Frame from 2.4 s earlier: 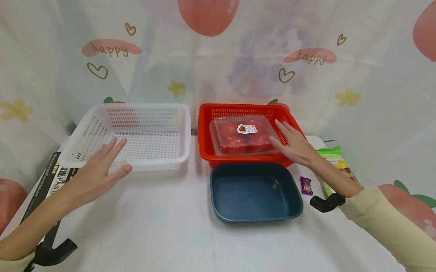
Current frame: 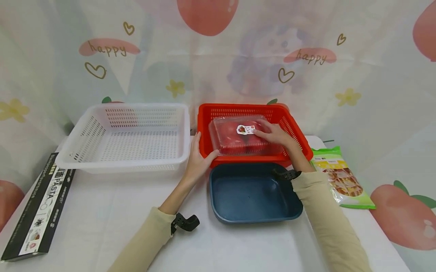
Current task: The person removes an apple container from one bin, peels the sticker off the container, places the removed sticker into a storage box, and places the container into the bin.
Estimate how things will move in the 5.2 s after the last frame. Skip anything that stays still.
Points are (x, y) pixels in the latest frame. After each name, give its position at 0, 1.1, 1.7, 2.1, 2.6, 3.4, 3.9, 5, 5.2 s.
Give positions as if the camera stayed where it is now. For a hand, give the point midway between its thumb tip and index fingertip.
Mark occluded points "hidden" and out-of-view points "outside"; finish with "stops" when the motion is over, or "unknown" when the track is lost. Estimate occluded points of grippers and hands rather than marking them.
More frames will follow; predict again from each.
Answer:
clear plastic container of red apples: (244, 135) (244, 133) (246, 131) (250, 133) (256, 133) (258, 132) (258, 128) (244, 128) (236, 130)
white fruit label sticker: (246, 130) (246, 128) (246, 125) (250, 126) (255, 128) (258, 125) (259, 120) (244, 118) (236, 120)
left hand: (217, 141) (218, 141) (217, 142) (217, 142) (216, 142) (216, 141) (216, 140) (209, 121) (205, 119)
right hand: (263, 127) (268, 123) (277, 119) (284, 120) (291, 119) (295, 118) (296, 116) (285, 113) (278, 115)

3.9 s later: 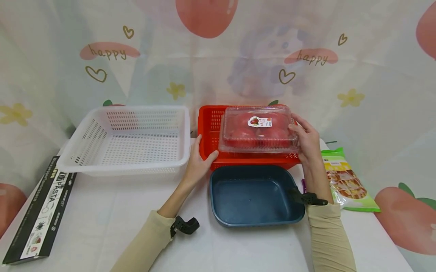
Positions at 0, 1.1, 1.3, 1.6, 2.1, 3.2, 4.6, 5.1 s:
clear plastic container of red apples: (259, 129) (244, 130) (236, 133) (228, 135) (217, 140) (149, 198) (125, 210) (124, 211)
white fruit label sticker: (260, 122) (244, 121) (237, 123) (229, 126) (219, 129) (151, 188) (128, 201) (127, 201)
left hand: (217, 142) (209, 123) (206, 122) (200, 124) (187, 127) (119, 190) (103, 199) (108, 185)
right hand: (298, 117) (286, 115) (279, 117) (270, 123) (260, 130) (195, 189) (164, 200) (143, 204)

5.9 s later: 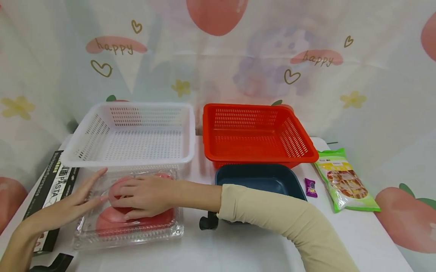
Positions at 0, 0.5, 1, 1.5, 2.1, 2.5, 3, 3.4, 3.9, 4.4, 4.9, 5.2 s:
white fruit label sticker: hidden hidden hidden (128, 202) (129, 204) (128, 204) (128, 204) (128, 203) (127, 203) (125, 202) (140, 197) (175, 192)
right hand: (127, 211) (128, 211) (131, 207) (130, 201) (129, 201) (125, 200) (125, 198) (129, 199) (127, 198) (124, 198) (140, 194) (175, 190)

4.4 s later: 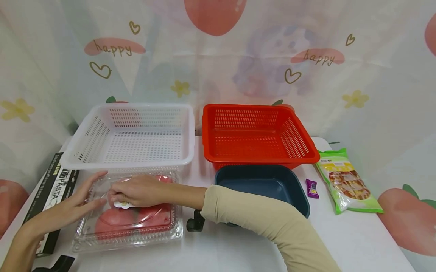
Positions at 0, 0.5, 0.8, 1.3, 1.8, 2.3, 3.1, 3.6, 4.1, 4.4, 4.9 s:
white fruit label sticker: (124, 204) (139, 200) (174, 194) (214, 199) (237, 196) (247, 201) (245, 201) (246, 200) (248, 197) (248, 198) (244, 198)
right hand: (124, 200) (139, 197) (174, 192) (212, 195) (238, 192) (245, 198) (245, 200) (249, 201) (258, 200) (264, 199) (252, 192)

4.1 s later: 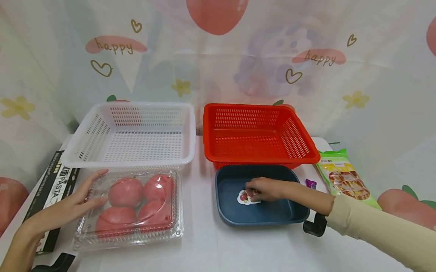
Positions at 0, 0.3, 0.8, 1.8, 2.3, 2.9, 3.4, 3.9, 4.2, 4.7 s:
clear plastic container of red apples: (131, 207) (131, 207) (131, 207) (133, 207) (134, 207) (133, 210) (130, 147) (135, 124) (137, 131) hidden
left hand: (115, 182) (115, 181) (109, 183) (111, 200) (111, 199) (105, 202) (92, 142) (108, 111) (112, 114) unknown
right hand: (258, 199) (264, 199) (252, 191) (175, 196) (175, 195) (184, 194) (186, 139) (178, 117) (173, 127) unknown

